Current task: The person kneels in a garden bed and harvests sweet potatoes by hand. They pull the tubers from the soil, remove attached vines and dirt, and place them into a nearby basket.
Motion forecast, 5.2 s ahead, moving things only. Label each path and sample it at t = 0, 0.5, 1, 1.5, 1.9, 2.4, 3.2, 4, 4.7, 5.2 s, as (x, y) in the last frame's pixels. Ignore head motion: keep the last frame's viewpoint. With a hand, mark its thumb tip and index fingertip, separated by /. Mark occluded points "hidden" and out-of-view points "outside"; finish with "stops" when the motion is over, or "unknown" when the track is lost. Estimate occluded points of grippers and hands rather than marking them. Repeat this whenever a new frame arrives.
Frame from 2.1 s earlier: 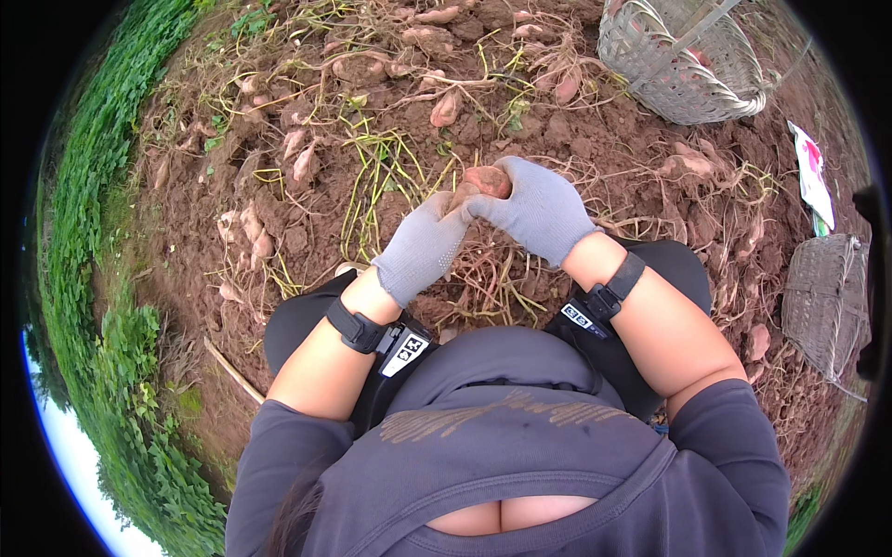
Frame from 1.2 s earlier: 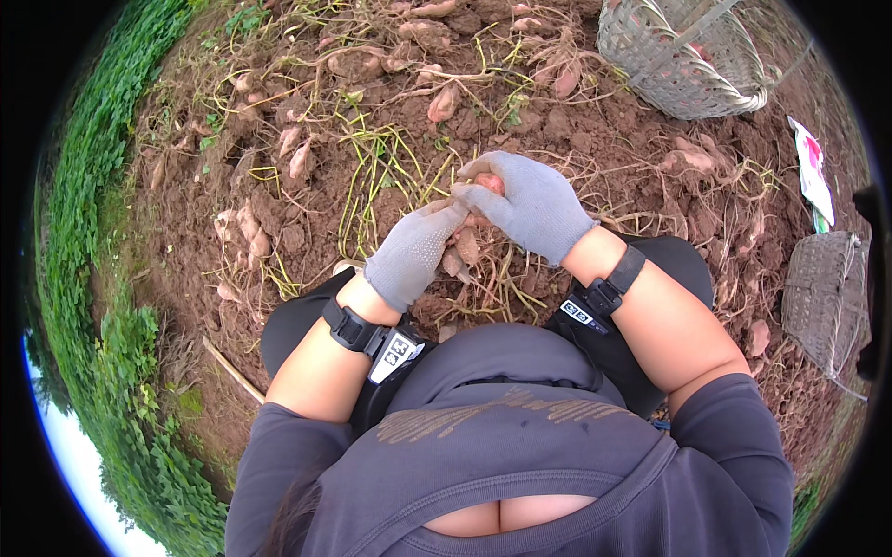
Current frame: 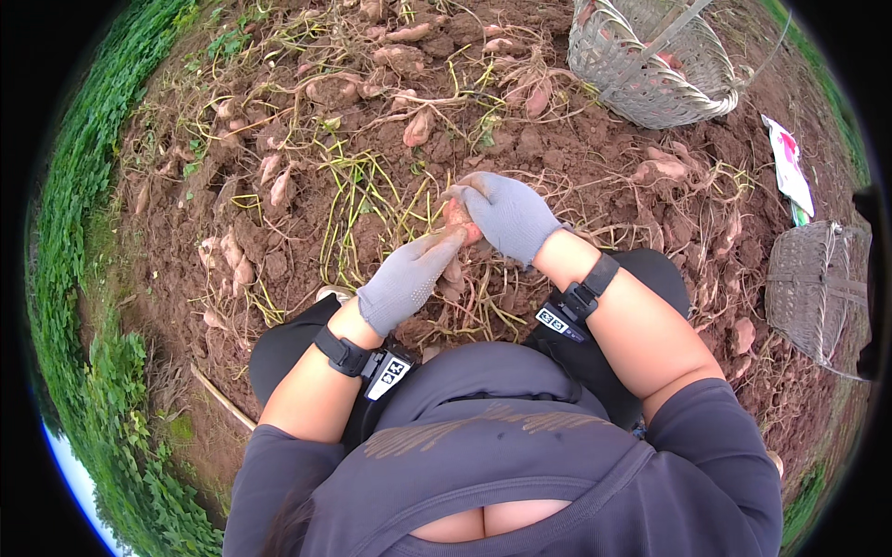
small pink sweet potato: (461, 219) (524, 200) hidden hidden hidden hidden hidden hidden hidden hidden
sweet potato vine with roots: (711, 178) (711, 178) (711, 178) (711, 178) (711, 178) (711, 178) (714, 166) (604, 66) (337, 216) (354, 214)
tapered pink sweet potato: hidden hidden hidden hidden hidden hidden hidden (566, 183) (423, 258) (422, 221)
large oblong pink sweet potato: (659, 171) (659, 171) (659, 171) (659, 171) (659, 171) (659, 171) (659, 171) (548, 146) (438, 289) (432, 275)
left hand: (457, 238)/(472, 239) (445, 222)/(447, 240) (389, 186)/(389, 184) (388, 226)/(375, 222) (375, 229)/(364, 230) (420, 231)/(404, 232) (407, 247)/(397, 245) (485, 217)/(455, 188) (375, 217)/(385, 202) (376, 212)/(385, 195)
right hand: (449, 200)/(454, 192) (518, 172)/(522, 201) (736, 68)/(718, 80) (659, 206)/(654, 217) (652, 156)/(679, 195) (664, 173)/(657, 185) (691, 156)/(696, 175) (592, 90)/(580, 100) (475, 115)/(476, 122) (438, 224)/(449, 191)

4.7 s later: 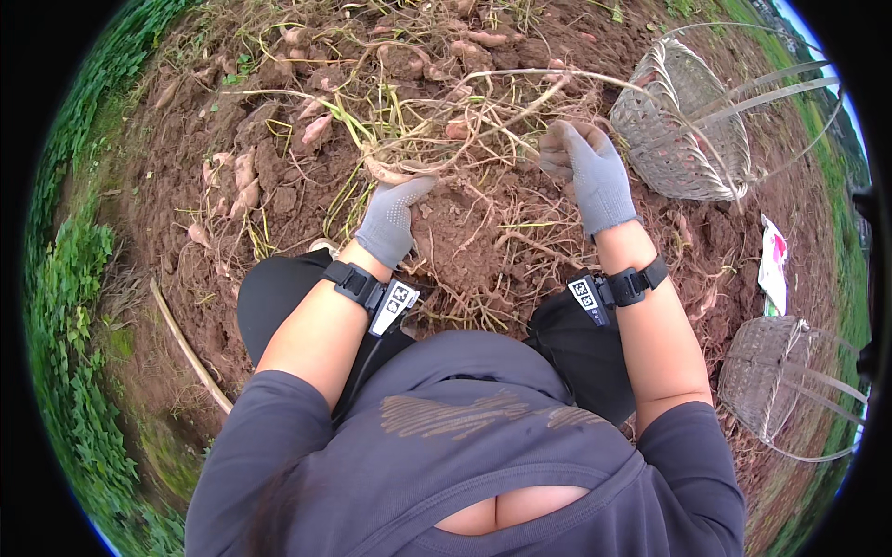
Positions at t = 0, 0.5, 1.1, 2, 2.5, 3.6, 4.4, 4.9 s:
sweet potato vine with roots: (411, 156) (413, 164) (424, 160) (416, 167) (413, 170) (414, 176) (408, 173) (403, 169)
tapered pink sweet potato: (453, 230) (461, 198) (475, 195) (473, 204) (481, 207) (493, 223) (480, 209) (477, 210)
large oblong pink sweet potato: (453, 265) (445, 252) (443, 246) (445, 250) (453, 254) hidden hidden hidden
left hand: (425, 178)/(436, 169) (424, 175)/(432, 164) (420, 167)/(439, 170) (452, 182)/(453, 173) (454, 186)/(452, 180) (459, 200)/(454, 190) (449, 188)/(447, 181) (445, 186)/(445, 181)
right hand: (551, 124)/(543, 131) (483, 202)/(491, 182) (469, 212)/(499, 158) (478, 183)/(496, 186) (504, 167)/(508, 175) (507, 161)/(515, 178) (494, 200)/(492, 189) (488, 190)/(486, 201)

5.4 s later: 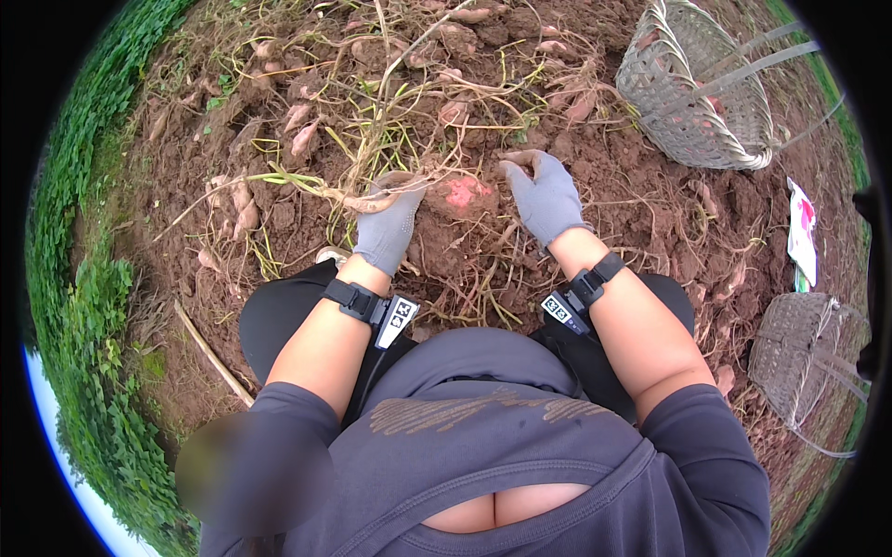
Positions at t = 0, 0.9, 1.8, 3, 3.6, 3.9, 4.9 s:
sweet potato vine with roots: (374, 189) (394, 207) (385, 206) (384, 207) (367, 195) (357, 189) (368, 194)
tapered pink sweet potato: (463, 195) (477, 176) (477, 173) (485, 159) (457, 154) (453, 160) (478, 171)
left hand: (421, 183)/(413, 179) (439, 202)/(437, 185) (437, 189)/(424, 170) (447, 190)/(430, 180) (414, 175)/(422, 174) (404, 173)/(409, 167) (432, 184)/(426, 170)
right hand: (502, 161)/(516, 166) (499, 153)/(497, 171) (504, 147)/(491, 166) (448, 168)/(472, 153) (467, 166)/(488, 147) (487, 129)/(479, 132) (514, 124)/(471, 146)

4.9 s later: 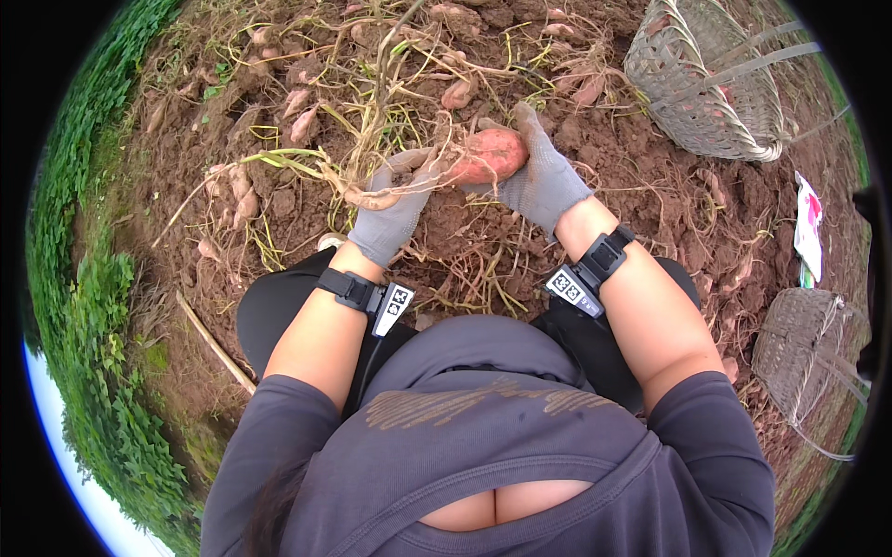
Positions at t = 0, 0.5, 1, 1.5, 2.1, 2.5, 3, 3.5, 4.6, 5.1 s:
sweet potato vine with roots: (369, 181) (378, 175) (383, 168) (383, 162) (386, 180) (387, 179) (388, 180) (363, 156) (392, 118) (392, 148)
tapered pink sweet potato: (484, 156) (473, 165) (469, 215) (506, 145) (478, 157) (481, 158) (481, 147) (604, 182) hidden hidden
left hand: (437, 170)/(430, 155) (423, 165)/(425, 183) (436, 188)/(421, 199) (435, 162)/(442, 178) (459, 185)/(447, 151) (463, 184)/(453, 153) (456, 185)/(442, 160) (428, 152)/(420, 137) (378, 131)/(414, 120) (406, 142)/(432, 140)
right hand: (522, 108)/(476, 131) (469, 160)/(466, 134) (457, 230)/(438, 222) (543, 117)/(526, 101) (507, 135)/(497, 130) (512, 122)/(499, 122) (490, 156)/(489, 128) (621, 154)/(613, 167) (557, 130)/(510, 142) (518, 147)/(518, 138)

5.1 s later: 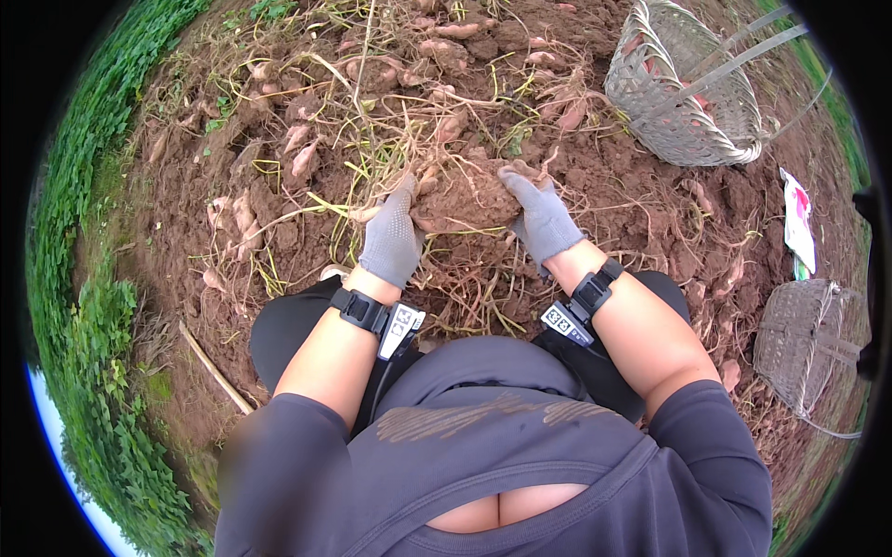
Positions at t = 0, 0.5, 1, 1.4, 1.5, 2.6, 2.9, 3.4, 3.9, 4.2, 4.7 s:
sweet potato vine with roots: (390, 181) (375, 193) (371, 189) (387, 189) (387, 189) (392, 181) (386, 184) (393, 171) (389, 176) (380, 181) (381, 182)
large oblong pink sweet potato: (464, 199) (453, 200) (441, 223) (450, 226) (451, 229) (464, 219) (454, 222) (466, 217) (461, 214) (457, 217) (457, 226)
left hand: (403, 174)/(426, 172) (393, 186)/(405, 181) (376, 177)/(394, 174) (395, 170)/(424, 168) (404, 174)/(429, 173) (436, 191)/(425, 171) (417, 183)/(420, 183) (436, 196)/(437, 184) (428, 195)/(427, 183) stops
right hand: (506, 174)/(506, 166) (491, 170)/(497, 170) (454, 263)/(466, 188) (457, 266)/(468, 192) (456, 269)/(468, 196) (460, 217)/(487, 176) (454, 222)/(476, 179) (469, 204)/(484, 182) (463, 209)/(485, 171) (462, 212)/(480, 174) (457, 200)/(489, 161)

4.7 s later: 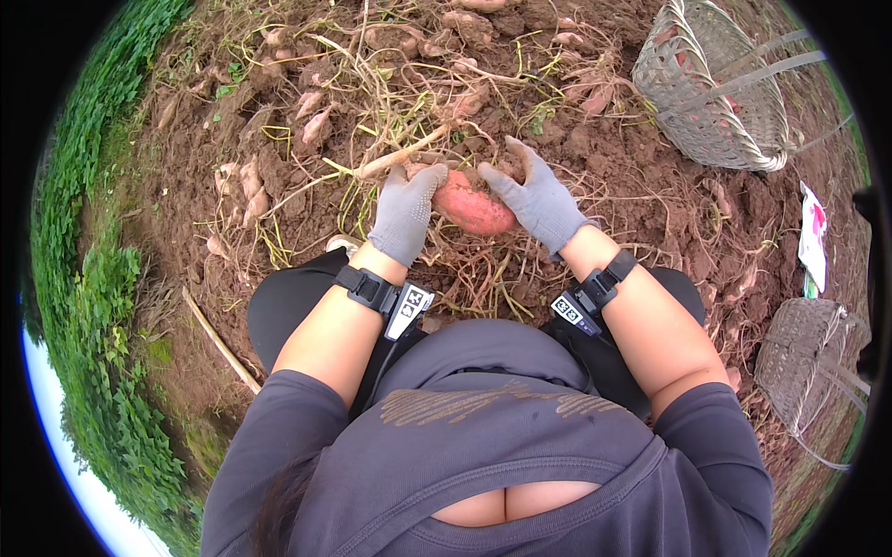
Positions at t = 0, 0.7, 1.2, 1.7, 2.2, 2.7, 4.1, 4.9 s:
sweet potato vine with roots: (394, 153) (398, 156) (375, 155) (381, 150) (372, 145) (378, 144) (380, 155) (367, 137)
large oblong pink sweet potato: (472, 205) (468, 221) (456, 199) (456, 194) (446, 191) (451, 201) (444, 206) (453, 179)
left hand: (437, 167)/(437, 159) (438, 181)/(442, 167) (417, 172)/(426, 154) (401, 150)/(407, 149) (392, 146)/(398, 146) (389, 144)/(405, 148) (391, 146)/(403, 147) (375, 140)/(413, 138)
right hand: (475, 178)/(511, 139) (467, 200)/(486, 187) (492, 172)/(466, 193) (498, 166)/(499, 197) (493, 171)/(492, 177) (503, 165)/(499, 174) (465, 210)/(483, 185) (471, 213)/(483, 144)

